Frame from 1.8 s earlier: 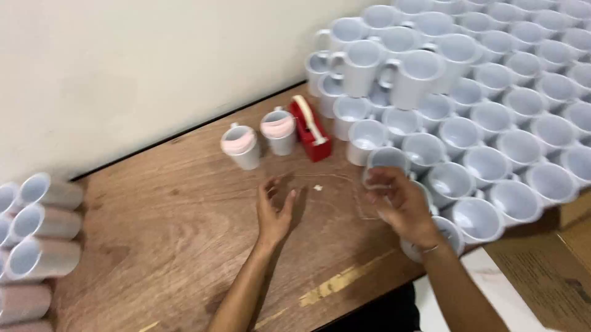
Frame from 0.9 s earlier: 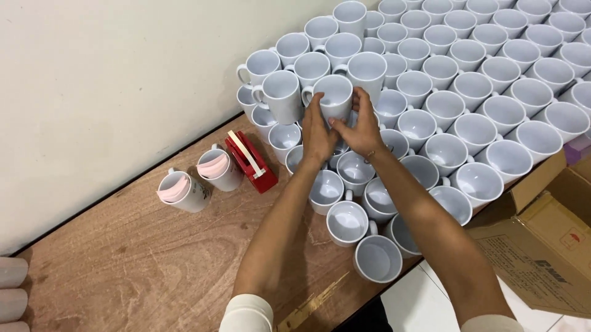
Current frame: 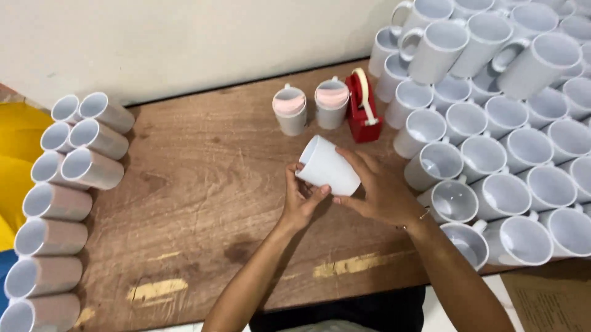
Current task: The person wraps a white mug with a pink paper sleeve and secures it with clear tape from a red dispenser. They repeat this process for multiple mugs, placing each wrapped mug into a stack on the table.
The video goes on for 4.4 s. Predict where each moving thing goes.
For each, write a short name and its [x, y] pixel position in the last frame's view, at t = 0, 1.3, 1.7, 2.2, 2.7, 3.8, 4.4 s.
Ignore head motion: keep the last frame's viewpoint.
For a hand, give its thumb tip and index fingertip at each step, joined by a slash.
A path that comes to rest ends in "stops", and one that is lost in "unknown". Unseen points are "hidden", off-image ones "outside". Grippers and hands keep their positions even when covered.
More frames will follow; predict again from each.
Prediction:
white mug: [328, 167] [362, 175] [352, 175] [328, 180] [313, 169] [302, 178] [307, 178]
left hand: [326, 188]/[305, 170] [354, 197]/[328, 178] [346, 197]/[322, 181] [326, 201]/[301, 184] [312, 187]/[300, 171] [301, 185]/[299, 182] [291, 186]/[298, 181]
right hand: [335, 199]/[337, 148] [378, 199]/[382, 152] [358, 222]/[372, 204] [350, 194]/[360, 174] [314, 192]/[325, 156] [318, 199]/[323, 175] [326, 185]/[331, 173]

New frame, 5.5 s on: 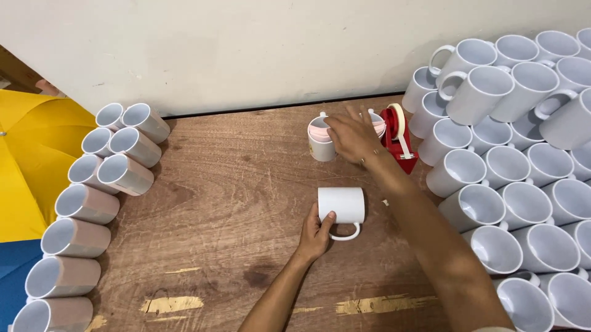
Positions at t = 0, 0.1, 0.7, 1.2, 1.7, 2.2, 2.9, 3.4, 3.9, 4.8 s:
pink paper sleeve: hidden [320, 131] [338, 123] [344, 210] [342, 208] stops
left hand: [331, 212]/[332, 210] [330, 211]/[331, 209] [330, 214]/[330, 211] [330, 210]/[333, 208] [329, 203]/[334, 201] [333, 195]/[337, 195] [342, 199]/[342, 199] [344, 200]/[342, 200] [344, 200]/[342, 199] [321, 190]/[334, 194]
right hand: [328, 131]/[325, 122] [326, 129]/[321, 126] [343, 124]/[353, 94] [336, 197]/[330, 190] [347, 224]/[351, 195] [351, 219]/[358, 188] [347, 221]/[357, 189] stops

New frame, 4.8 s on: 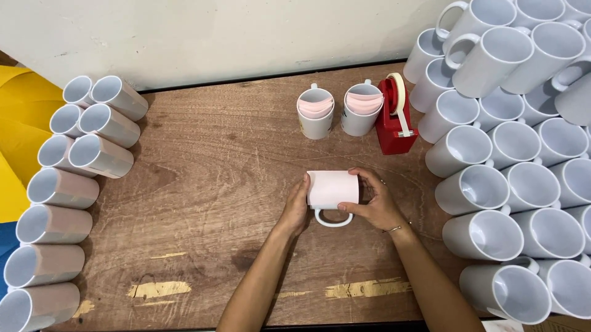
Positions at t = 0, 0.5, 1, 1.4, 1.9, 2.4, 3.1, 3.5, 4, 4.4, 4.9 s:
left hand: [310, 173]/[325, 176] [321, 180]/[327, 177] [323, 179]/[329, 178] [327, 180]/[329, 178] [326, 181]/[328, 179] [326, 181]/[329, 180] [327, 181]/[329, 179] [336, 177]/[334, 182] stops
right hand: [340, 210]/[351, 172] [341, 207]/[352, 170] [340, 206]/[351, 170] [340, 206]/[351, 170] [341, 206]/[351, 170] [341, 206]/[351, 169] [341, 207]/[351, 169] [341, 207]/[351, 171] [342, 207]/[351, 169] [375, 161]/[387, 148] [407, 128]/[406, 128]

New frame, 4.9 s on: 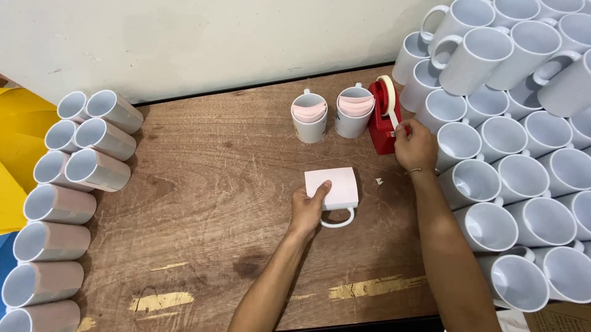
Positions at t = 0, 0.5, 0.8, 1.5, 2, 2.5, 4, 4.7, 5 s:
piece of tape: hidden hidden [401, 138] [398, 153] [339, 199] [337, 199] hidden hidden hidden
right hand: [399, 128]/[398, 128] [406, 134]/[406, 131] [406, 141]/[411, 134] [399, 157]/[417, 144] [340, 203]/[354, 192] [339, 199]/[351, 193] [342, 185]/[360, 163] [343, 206]/[346, 172] [344, 207]/[347, 172]

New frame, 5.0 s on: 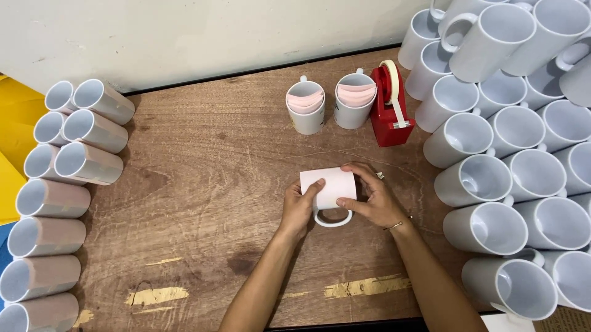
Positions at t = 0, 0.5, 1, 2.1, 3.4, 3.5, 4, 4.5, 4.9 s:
piece of tape: hidden hidden hidden hidden [390, 154] [386, 158] [356, 173] [329, 174] [329, 176]
right hand: [340, 205]/[343, 169] [338, 206]/[343, 169] [337, 205]/[342, 168] [409, 117]/[406, 117] [390, 151]/[396, 144] [386, 155]/[389, 144] [354, 175]/[355, 169] [332, 179]/[330, 175] [330, 181]/[330, 175]

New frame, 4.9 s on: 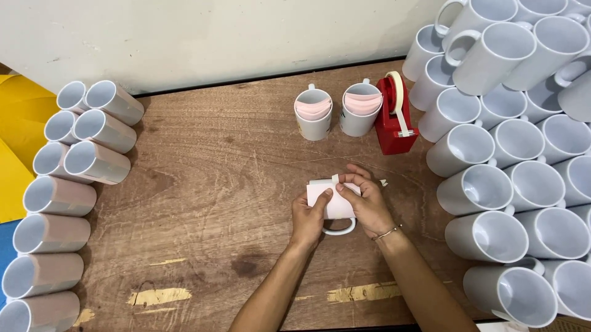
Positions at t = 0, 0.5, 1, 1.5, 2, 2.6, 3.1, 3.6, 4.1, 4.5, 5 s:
left hand: [333, 189]/[331, 192] [333, 190]/[331, 194] [333, 189]/[331, 193] [333, 190]/[331, 193] [332, 188]/[330, 193] [336, 203]/[331, 203] [316, 188]/[320, 184] [327, 191]/[323, 193] [325, 188]/[327, 196] stops
right hand: [337, 186]/[337, 180] [336, 189]/[345, 172] [336, 190]/[335, 182] [376, 180]/[369, 164] [337, 218]/[337, 181] [355, 188]/[348, 161] [348, 218]/[355, 173] [347, 222]/[350, 178] [342, 216]/[348, 180] [365, 107]/[364, 91] [366, 95]/[365, 94]

